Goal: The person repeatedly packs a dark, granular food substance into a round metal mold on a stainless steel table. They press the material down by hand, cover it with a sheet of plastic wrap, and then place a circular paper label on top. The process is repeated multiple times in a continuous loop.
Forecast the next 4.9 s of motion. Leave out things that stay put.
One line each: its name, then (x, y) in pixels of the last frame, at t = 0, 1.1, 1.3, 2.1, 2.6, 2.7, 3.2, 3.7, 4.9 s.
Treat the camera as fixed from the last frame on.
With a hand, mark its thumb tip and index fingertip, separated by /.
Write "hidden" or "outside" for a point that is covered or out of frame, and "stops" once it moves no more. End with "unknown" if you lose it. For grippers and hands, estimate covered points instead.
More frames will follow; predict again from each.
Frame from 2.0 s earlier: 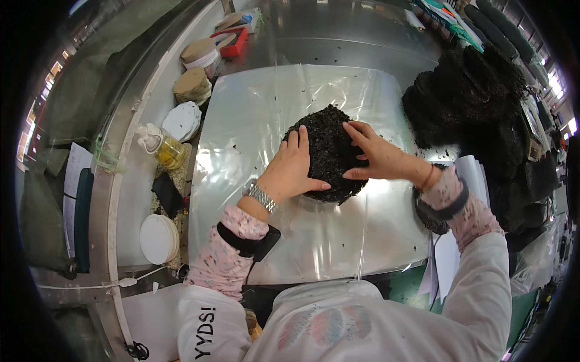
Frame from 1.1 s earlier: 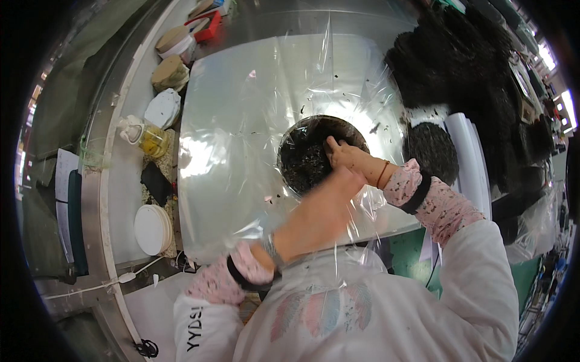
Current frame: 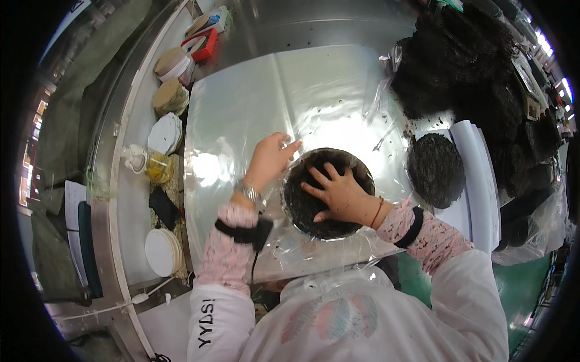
round dried seaweed cake: (326, 196) (328, 194) (329, 192) (326, 193) (317, 210) hidden hidden hidden hidden
round dried seaweed cake: (436, 169) (436, 169) (436, 169) (441, 165) (358, 172) (332, 203) (331, 192) (330, 194) hidden
round dried seaweed cake: hidden hidden hidden hidden (439, 175) (439, 175) (439, 175) (440, 168) (321, 198)
left hand: (293, 130)/(279, 122) (344, 214)/(340, 177) (345, 212)/(340, 176) (306, 153)/(296, 151) (283, 199)/(268, 172) (312, 221)/(291, 183) (327, 217)/(312, 173) (335, 208)/(331, 188) (329, 203)/(328, 200)
right hand: (318, 218)/(305, 184) (352, 128)/(366, 107) (367, 122)/(369, 119) (420, 191)/(436, 163) (383, 217)/(375, 196) (354, 247)/(338, 224) (343, 216)/(335, 179) (437, 192)/(440, 169) (323, 204)/(320, 158)

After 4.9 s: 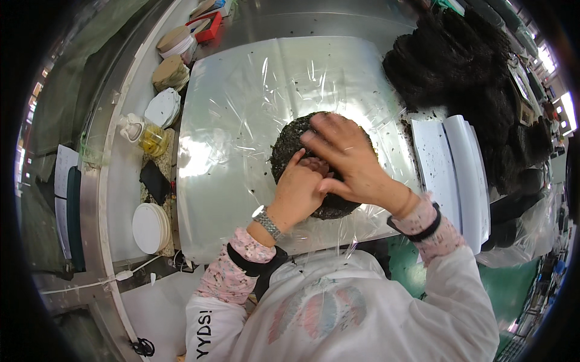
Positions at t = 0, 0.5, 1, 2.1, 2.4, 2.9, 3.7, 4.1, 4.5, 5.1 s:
round metal ring mold: (327, 167) (327, 167) (327, 167) (327, 167) (327, 167) (339, 192) (330, 191) (332, 195) stops
clear plastic wrap sheet: (313, 163) (313, 163) (313, 163) (313, 163) (317, 162) (321, 189) (339, 183) (336, 184) (336, 190) (338, 196)
round dried seaweed cake: (322, 165) (324, 166) (325, 167) (318, 151) (319, 150) (334, 187) (331, 189) (333, 193) stops
left hand: (324, 180)/(323, 177) (298, 186)/(304, 185) (346, 157)/(349, 126) (283, 260)/(293, 244) (360, 253)/(369, 238) (317, 242)/(287, 205) (329, 203)/(325, 193) (345, 209)/(340, 185) (347, 206)/(338, 193) (335, 193)/(348, 182)
right hand: (319, 178)/(320, 131) (309, 200)/(296, 159) (317, 196)/(305, 173) (304, 182)/(288, 149) (304, 181)/(290, 148) (318, 220)/(305, 182) (364, 232)/(369, 198) (347, 212)/(348, 204) (377, 166)/(360, 154) (332, 205)/(328, 195)

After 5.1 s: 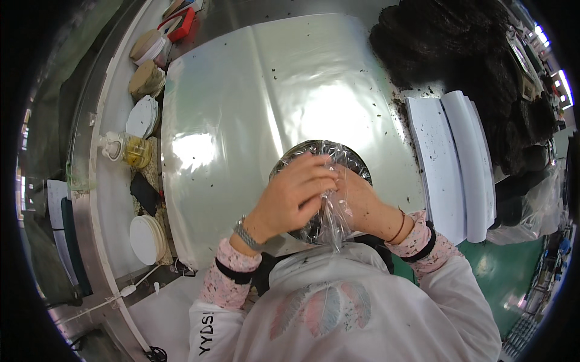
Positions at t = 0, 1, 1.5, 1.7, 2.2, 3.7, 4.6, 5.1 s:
left hand: (320, 191)/(333, 178) (327, 206)/(327, 167) (330, 213)/(333, 181) (331, 211)/(334, 179) unknown
right hand: (320, 202)/(315, 191) (336, 194)/(328, 181) (456, 161)/(459, 149) (462, 168)/(478, 159) (445, 177)/(451, 164) (360, 221)/(344, 195) (311, 217)/(307, 160) (306, 235)/(296, 173)

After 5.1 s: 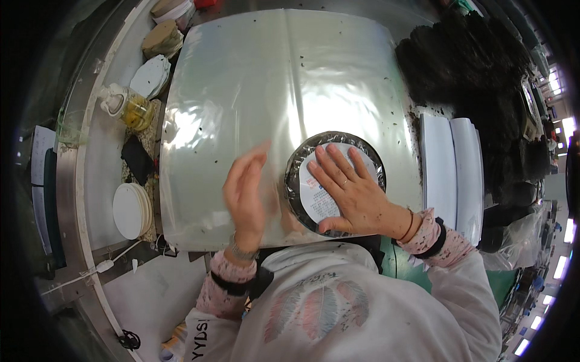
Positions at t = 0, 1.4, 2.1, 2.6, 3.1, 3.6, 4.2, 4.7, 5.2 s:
round metal ring mold: (334, 185) (389, 212) (249, 210) (316, 145) (353, 194) (300, 166) (307, 99) stops
clear plastic wrap sheet: (334, 185) (334, 185) (379, 233) outside hidden hidden hidden hidden hidden
round dried seaweed cake: (334, 185) (334, 185) (379, 233) outside hidden hidden hidden hidden hidden
round white printed sticker label: (337, 184) (356, 173) (379, 240) outside hidden hidden hidden hidden hidden
clear plastic wrap sheet: hidden hidden (298, 113) (298, 113) (290, 127) (293, 139) (296, 124) stops
round dried seaweed cake: hidden hidden hidden hidden hidden hidden hidden (493, 175) (510, 166)
left hand: (277, 167)/(282, 147) (400, 234)/(421, 215) (202, 184)/(201, 175) (286, 223)/(280, 212) (280, 224)/(276, 217) (301, 197)/(300, 175) (255, 233)/(246, 200) (227, 225)/(225, 212) (213, 206)/(201, 183)
right hand: (317, 228)/(315, 163) (342, 198)/(346, 158) (370, 187)/(354, 164) (337, 205)/(323, 176) (377, 248)/(384, 239) (334, 220)/(327, 209) (390, 222)/(394, 201) (492, 192)/(503, 182) (502, 192)/(516, 177)

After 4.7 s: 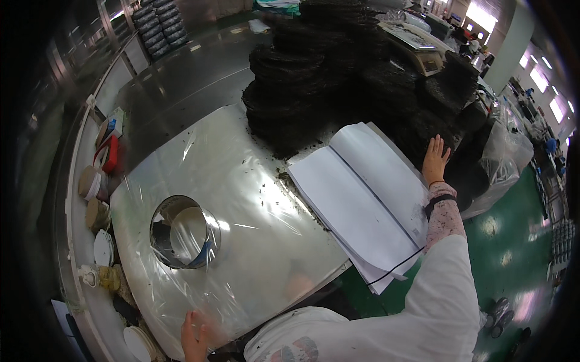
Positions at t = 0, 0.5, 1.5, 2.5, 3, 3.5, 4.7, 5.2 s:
round metal ring mold: (182, 232) (182, 232) (182, 232) (182, 232) (182, 232) (182, 232) (219, 248) (228, 262)
clear plastic wrap sheet: (217, 231) (217, 231) (217, 231) (217, 231) (217, 231) (217, 231) (222, 244) (215, 263)
round paper label with red front: (138, 344) (138, 344) (138, 344) (120, 298) (165, 242) hidden hidden hidden
round dried seaweed cake: (419, 140) (419, 125) (325, 188) (324, 191) (273, 192) (174, 233) (215, 255) (224, 268)
left hand: (210, 334)/(204, 325) (183, 326)/(169, 313) (144, 347)/(146, 351) (127, 319)/(122, 312) (189, 261)/(187, 251) (190, 253)/(156, 226) (179, 339)/(165, 321) (253, 331)/(252, 317)
right hand: (430, 155)/(433, 137) (431, 153)/(432, 129) (344, 214)/(329, 182) (346, 217)/(334, 187) (315, 205)/(281, 183) (219, 260)/(182, 232) (237, 271)/(218, 234) (244, 282)/(221, 244)

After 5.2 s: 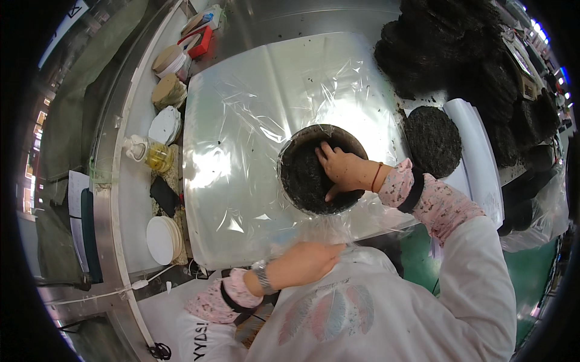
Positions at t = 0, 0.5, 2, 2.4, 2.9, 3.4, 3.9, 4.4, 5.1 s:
round dried seaweed cake: (432, 141) (432, 141) (374, 119) (325, 154) (327, 159) (322, 164) (319, 172) (324, 171) hidden
round dried seaweed cake: hidden hidden hidden hidden (431, 114) (430, 140) (430, 140) (442, 138) (320, 163)
left hand: (329, 249)/(335, 233) (240, 159)/(235, 155) (274, 151)/(280, 136) (276, 150)/(273, 139) (331, 184)/(316, 138) (326, 196)/(304, 144) (324, 190)/(314, 158) (292, 159)/(292, 149) (290, 156)/(260, 134)
right hand: (328, 197)/(320, 149) (313, 195)/(304, 159) (407, 182)/(399, 138) (348, 223)/(336, 160) (439, 158)/(442, 123) (350, 189)/(326, 134) (363, 170)/(354, 139) (447, 168)/(450, 143) (368, 129)/(358, 123)

